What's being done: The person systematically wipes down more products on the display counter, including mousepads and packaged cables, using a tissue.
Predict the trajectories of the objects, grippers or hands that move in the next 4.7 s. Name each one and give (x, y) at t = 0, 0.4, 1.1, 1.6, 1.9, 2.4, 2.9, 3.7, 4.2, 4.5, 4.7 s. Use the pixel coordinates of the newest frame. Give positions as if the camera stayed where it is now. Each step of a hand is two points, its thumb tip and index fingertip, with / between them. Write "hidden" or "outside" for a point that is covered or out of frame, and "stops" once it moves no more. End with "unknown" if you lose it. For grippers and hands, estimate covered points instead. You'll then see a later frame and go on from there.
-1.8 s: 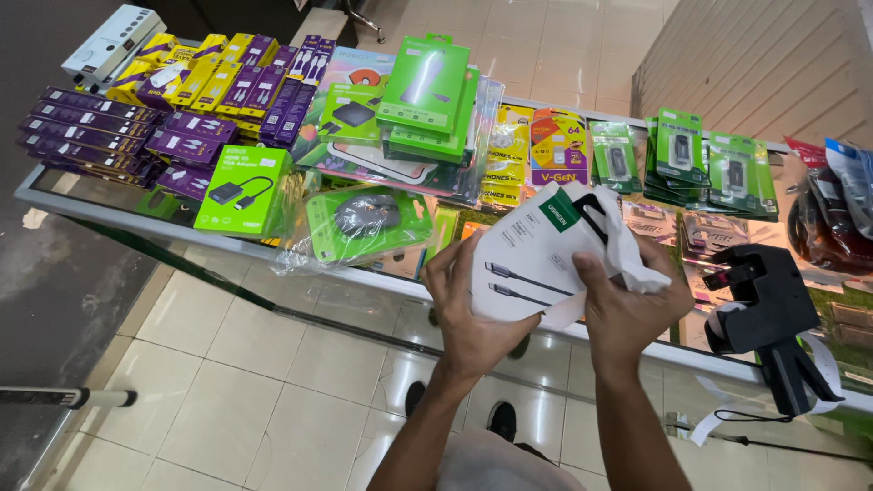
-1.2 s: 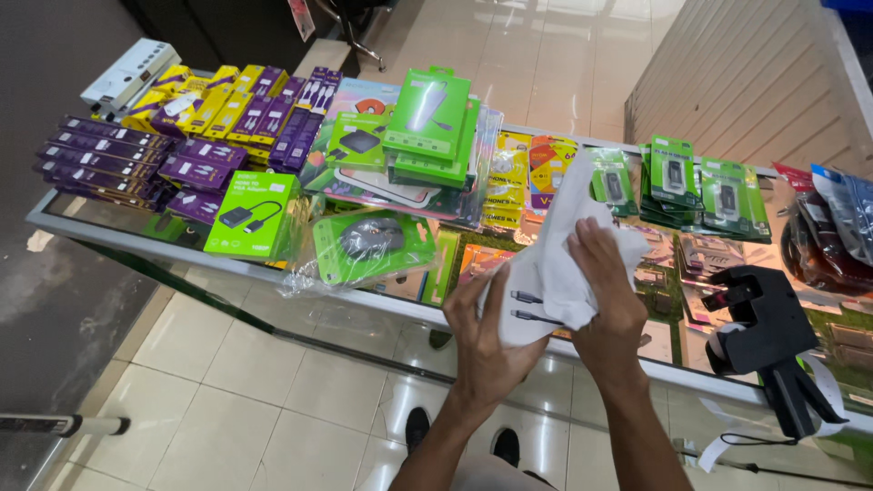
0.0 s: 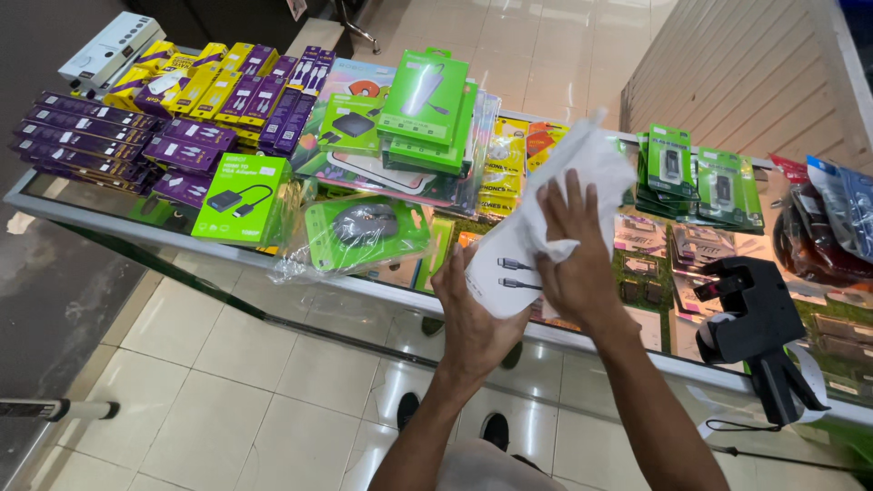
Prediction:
white UGREEN cable box: (518, 259) (523, 255) (517, 252) (545, 289) (535, 295) (526, 266) (536, 278) (514, 246) (522, 271) (514, 262) (513, 269)
white tissue: (584, 184) (537, 228) (616, 230) (706, 207) (577, 237) (585, 298) (589, 244) (525, 279) (558, 261) (575, 243) (571, 242)
left hand: (525, 304)/(456, 255) (531, 298)/(460, 249) (534, 305)/(429, 243) (526, 359)/(496, 247) (523, 364)/(491, 246) (535, 335)/(443, 237) (532, 340)/(538, 276) (497, 296)/(511, 300) (510, 290)/(532, 287) (488, 289)/(517, 290) (488, 290)/(522, 289)
right hand: (529, 275)/(525, 216) (523, 299)/(495, 266) (621, 263)/(633, 265) (757, 230)/(751, 189) (602, 275)/(598, 266) (601, 283)/(597, 276) (555, 289)/(576, 260) (500, 315)/(517, 267) (521, 297)/(539, 253) (496, 321)/(488, 269) (510, 297)/(512, 265)

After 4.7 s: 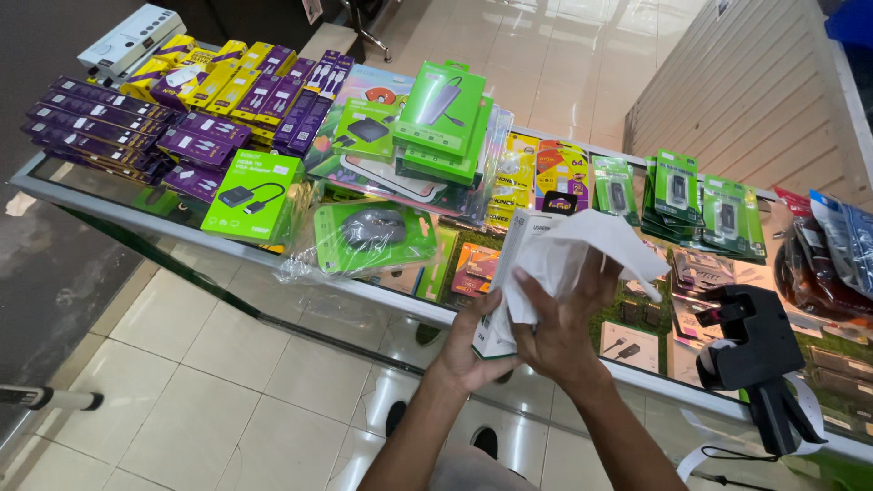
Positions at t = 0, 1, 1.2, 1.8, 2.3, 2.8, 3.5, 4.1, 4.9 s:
white UGREEN cable box: (518, 280) (510, 263) (522, 274) (521, 261) (517, 257) (531, 252) (508, 201) (449, 84) (440, 96)
white tissue: (580, 256) (517, 277) (557, 296) (530, 269) (569, 195) (562, 265) (621, 203) (570, 184) (552, 185)
left hand: (493, 299)/(527, 301) (476, 289)/(509, 285) (482, 294)/(525, 292) (479, 292)/(531, 270) (499, 269)/(534, 268) (532, 282)/(521, 231) (513, 254)/(463, 182) (485, 115)/(401, 64) (296, 219)/(189, 182)
right hand: (516, 308)/(521, 276) (505, 331)/(504, 299) (581, 295)/(558, 289) (496, 361)/(488, 276) (533, 256)/(550, 197) (547, 281)/(556, 252) (578, 183)/(607, 179) (555, 175)/(570, 169) (528, 171)/(563, 166)

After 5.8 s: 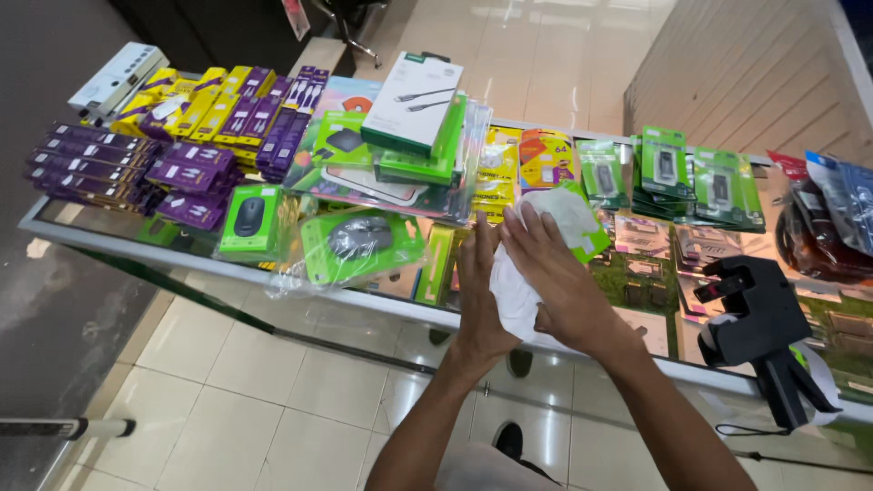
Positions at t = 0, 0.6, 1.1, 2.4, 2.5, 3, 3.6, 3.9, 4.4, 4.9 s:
white tissue: (535, 259) (636, 276) (639, 245) (681, 278) (696, 279) (692, 234) (535, 271) (537, 273) (559, 259) (553, 274)
green HDMI to VGA adapter box: (576, 235) (565, 261) (564, 286) (529, 284) (531, 283) (541, 319) (509, 322) (512, 311) (512, 305) (489, 296)
left hand: (551, 302)/(476, 220) (575, 306)/(522, 235) (564, 352)/(546, 247) (521, 343)/(518, 256) (516, 348)/(524, 262) (514, 379)/(542, 289) (507, 364)/(521, 275) (516, 361)/(517, 275) (517, 367)/(526, 279) (500, 329)/(508, 262)
right hand: (535, 287)/(518, 227) (632, 282)/(626, 278) (677, 241)/(681, 227) (728, 264)/(718, 278) (761, 265)/(754, 257) (837, 218)/(821, 205) (555, 322)/(568, 289) (536, 320)/(569, 311) (553, 324)/(565, 292) (576, 309)/(589, 287)

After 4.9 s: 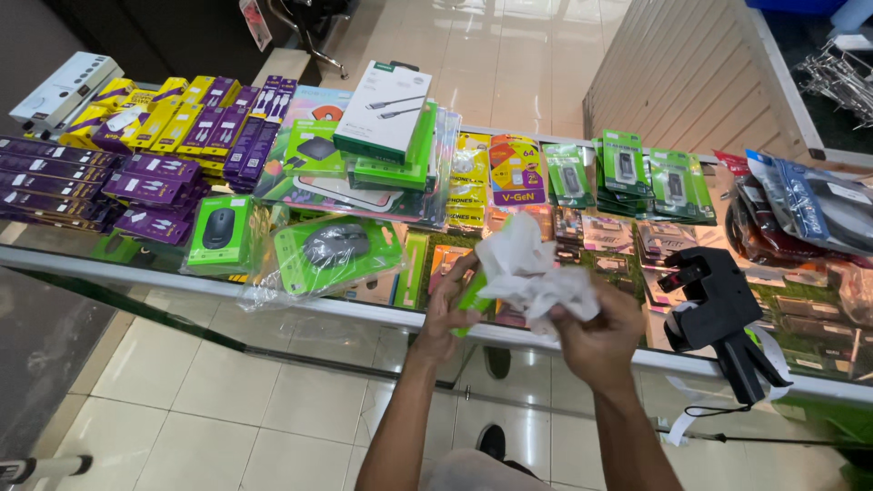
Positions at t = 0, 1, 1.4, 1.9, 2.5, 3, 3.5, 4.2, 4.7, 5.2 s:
white tissue: (532, 273) (542, 230) (529, 295) (534, 261) (513, 238) (467, 239) (497, 215) (545, 240) (528, 248) (510, 298)
green HDMI to VGA adapter box: (472, 297) (500, 276) (488, 252) (384, 102) (381, 92) stops
small green mouse package: (221, 230) (221, 230) (221, 230) (221, 230) (221, 230) (223, 224) (378, 236) (470, 244) (500, 255) (464, 220)
left hand: (484, 330)/(488, 265) (486, 329)/(494, 252) (498, 306)/(468, 238) (428, 139)/(334, 101) (339, 155)/(249, 144) (264, 247)/(178, 230) (407, 269)/(355, 215) (490, 277)/(453, 227) (499, 265)/(506, 249) (485, 243)/(462, 208)
right hand: (556, 305)/(567, 283) (530, 252)/(547, 227) (509, 295)/(524, 281) (555, 266)/(553, 277) (532, 237)/(533, 227) (485, 228)/(482, 227) (494, 225)/(500, 203) (539, 258)/(534, 216) (503, 259)/(524, 224) (501, 297)/(493, 292)

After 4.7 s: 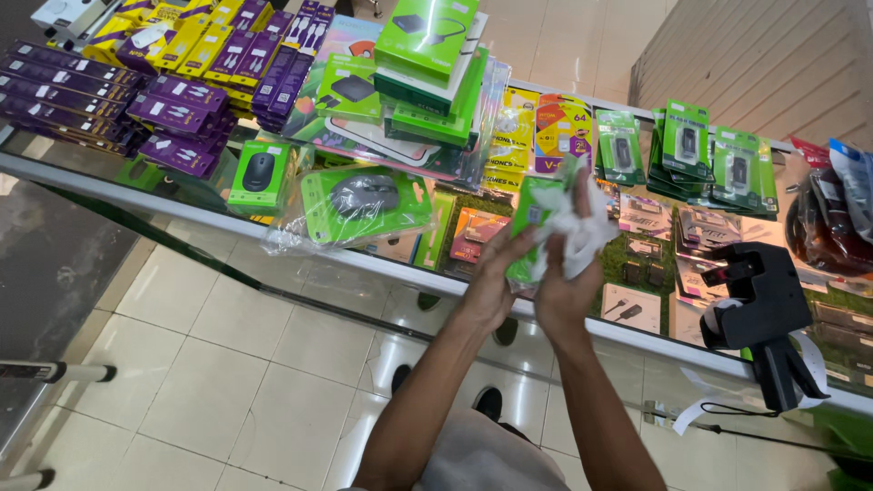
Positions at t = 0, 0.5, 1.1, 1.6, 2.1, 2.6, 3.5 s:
white tissue: (573, 225) (541, 275) (545, 227) (516, 205) (467, 178) (454, 189) (545, 204)
small green mouse package: (537, 229) (511, 187) (321, 41) (337, 68) stops
small green mouse package: (259, 175) (259, 175) (259, 175) (259, 155) (229, 166) (406, 214) (477, 203)
left hand: (534, 239)/(541, 223) (530, 216)/(503, 173) (373, 56)/(294, 32) (295, 164)/(231, 150) (287, 191)/(221, 167) (469, 230)/(368, 171) (497, 232)/(456, 186)
right hand: (543, 234)/(571, 198) (533, 273)/(524, 267) (550, 228)/(556, 194) (530, 202)/(519, 181) (492, 183)/(481, 165) (458, 221)/(422, 190) (542, 237)/(546, 192)

